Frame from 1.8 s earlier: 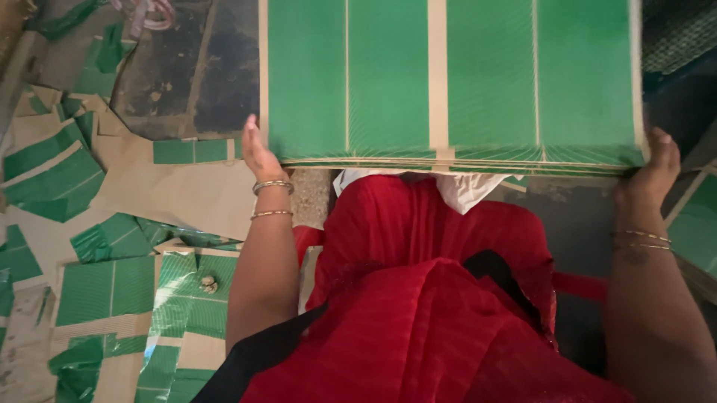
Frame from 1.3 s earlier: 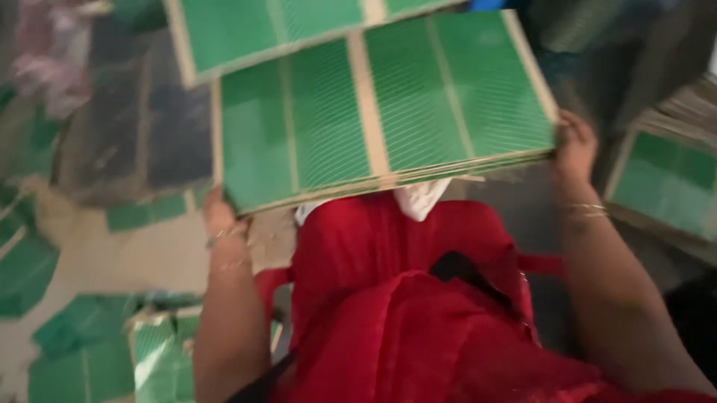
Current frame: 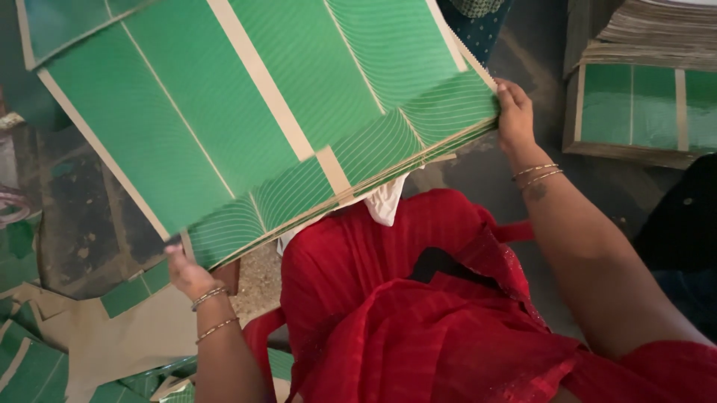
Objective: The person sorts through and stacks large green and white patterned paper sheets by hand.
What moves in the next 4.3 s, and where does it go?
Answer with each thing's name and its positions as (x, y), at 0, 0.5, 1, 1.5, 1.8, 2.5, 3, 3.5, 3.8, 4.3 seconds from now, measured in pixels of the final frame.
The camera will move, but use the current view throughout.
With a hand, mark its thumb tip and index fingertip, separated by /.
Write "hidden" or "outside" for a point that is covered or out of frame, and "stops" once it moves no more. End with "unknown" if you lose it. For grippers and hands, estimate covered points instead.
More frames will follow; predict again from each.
stack of green patterned paper sheets: (323, 132) (315, 128) (316, 133) (323, 125) (325, 142) (319, 106) (326, 112) (325, 105) (329, 111) (322, 117)
left hand: (168, 248)/(185, 243) (177, 248)/(173, 244) (148, 263)/(138, 259) (177, 241)/(181, 238) (175, 243)/(177, 235) (168, 229)/(174, 216) (156, 229)/(147, 230) (181, 218)/(179, 211) (177, 221)/(187, 218) (136, 246)/(136, 231)
right hand: (501, 86)/(491, 81) (502, 86)/(493, 80) (539, 74)/(502, 78) (506, 91)/(501, 81) (519, 78)/(508, 82) (510, 72)/(505, 62) (516, 64)/(514, 57) (518, 73)/(511, 60) (523, 61)/(517, 62) (521, 59)/(510, 59)

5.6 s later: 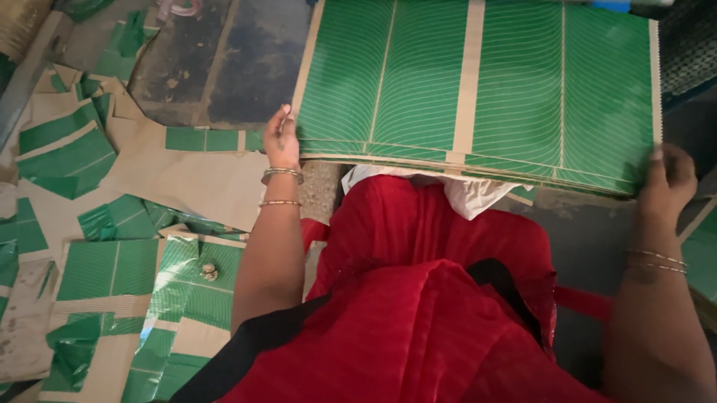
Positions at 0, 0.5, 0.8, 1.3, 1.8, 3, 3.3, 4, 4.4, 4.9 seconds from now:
left hand: (291, 116)/(289, 108) (239, 113)/(231, 109) (289, 116)/(289, 112) (285, 115)/(288, 114) (291, 117)/(285, 108) (273, 112)/(288, 109) (279, 111)/(291, 115) (265, 115)/(274, 99) (294, 117)/(288, 108) (233, 125)/(241, 107)
right hand: (657, 157)/(657, 152) (671, 159)/(670, 152) (669, 156)/(661, 150) (676, 159)/(664, 157) (671, 163)/(661, 159) (660, 163)/(655, 154) (697, 156)/(682, 167) (666, 161)/(658, 158) (660, 155)/(654, 149) (678, 161)/(670, 158)

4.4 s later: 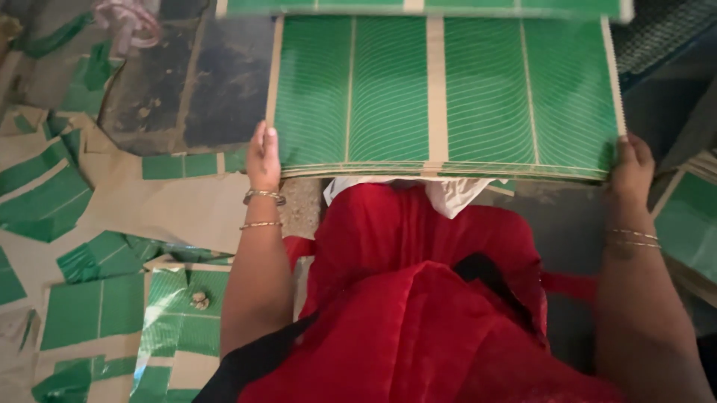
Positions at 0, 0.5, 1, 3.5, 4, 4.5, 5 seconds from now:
stack of green patterned paper sheets: (443, 95) (437, 102) (439, 112) (444, 95) (438, 104) (436, 86) (443, 93)
left hand: (271, 131)/(264, 123) (209, 144)/(216, 125) (246, 134)/(260, 126) (270, 127)/(261, 111) (250, 123)/(246, 118) (250, 122)/(257, 114) (267, 117)/(263, 110)
right hand: (625, 138)/(620, 133) (642, 142)/(634, 140) (631, 147)/(633, 140) (648, 138)/(640, 128) (642, 135)/(642, 132) (627, 140)/(620, 135) (536, 158)/(558, 137)

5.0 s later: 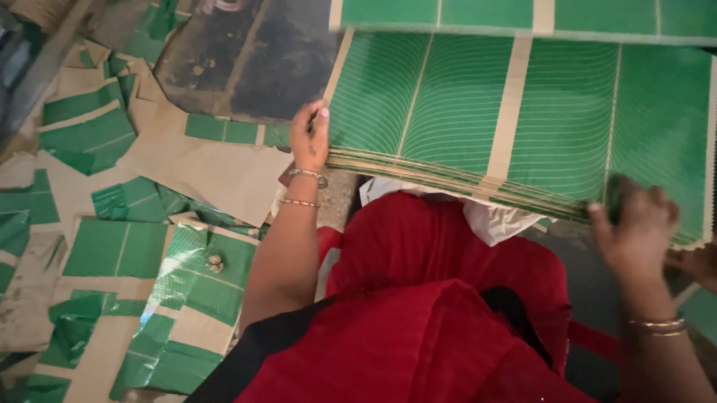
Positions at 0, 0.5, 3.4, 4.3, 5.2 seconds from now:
stack of green patterned paper sheets: hidden hidden (505, 120) (520, 139) (513, 118)
left hand: (324, 110)/(322, 103) (301, 107)/(309, 97) unknown
right hand: (599, 208)/(628, 190) (566, 204)/(616, 179) (643, 210)/(646, 209) (700, 217)/(705, 213) (695, 203)/(689, 194)

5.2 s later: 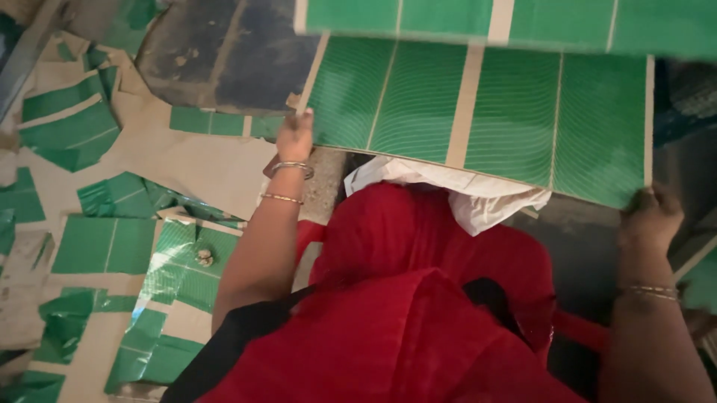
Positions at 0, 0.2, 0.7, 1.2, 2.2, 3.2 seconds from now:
stack of green patterned paper sheets: (473, 106) (469, 114) (474, 95) (473, 119) (480, 110) (470, 134)
left hand: (310, 110)/(303, 118) (307, 104)/(297, 103) (307, 105)/(296, 106) (280, 108)/(285, 112) (306, 118)/(303, 121) (283, 122)/(284, 121)
right hand: (647, 189)/(642, 180) (645, 187)/(640, 179) (639, 193)/(639, 186) (650, 203)/(650, 197) (645, 204)/(648, 195) (643, 200)/(644, 193)

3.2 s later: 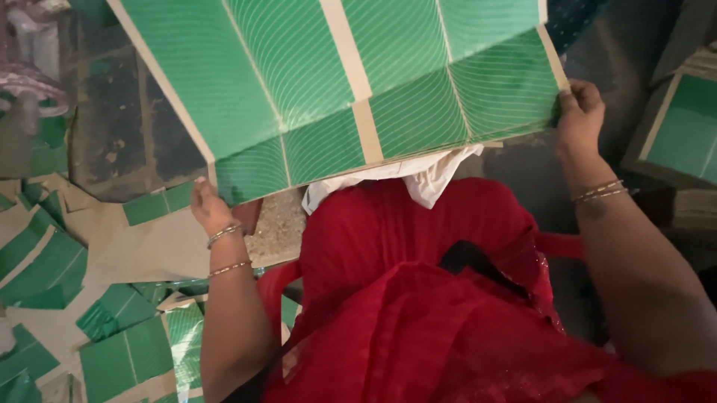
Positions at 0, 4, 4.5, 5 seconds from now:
stack of green patterned paper sheets: (375, 106) (422, 101) (417, 103) (356, 89)
right hand: (566, 91)/(565, 83) (555, 96)/(555, 86) (556, 93)/(551, 93) (550, 101)/(549, 90)

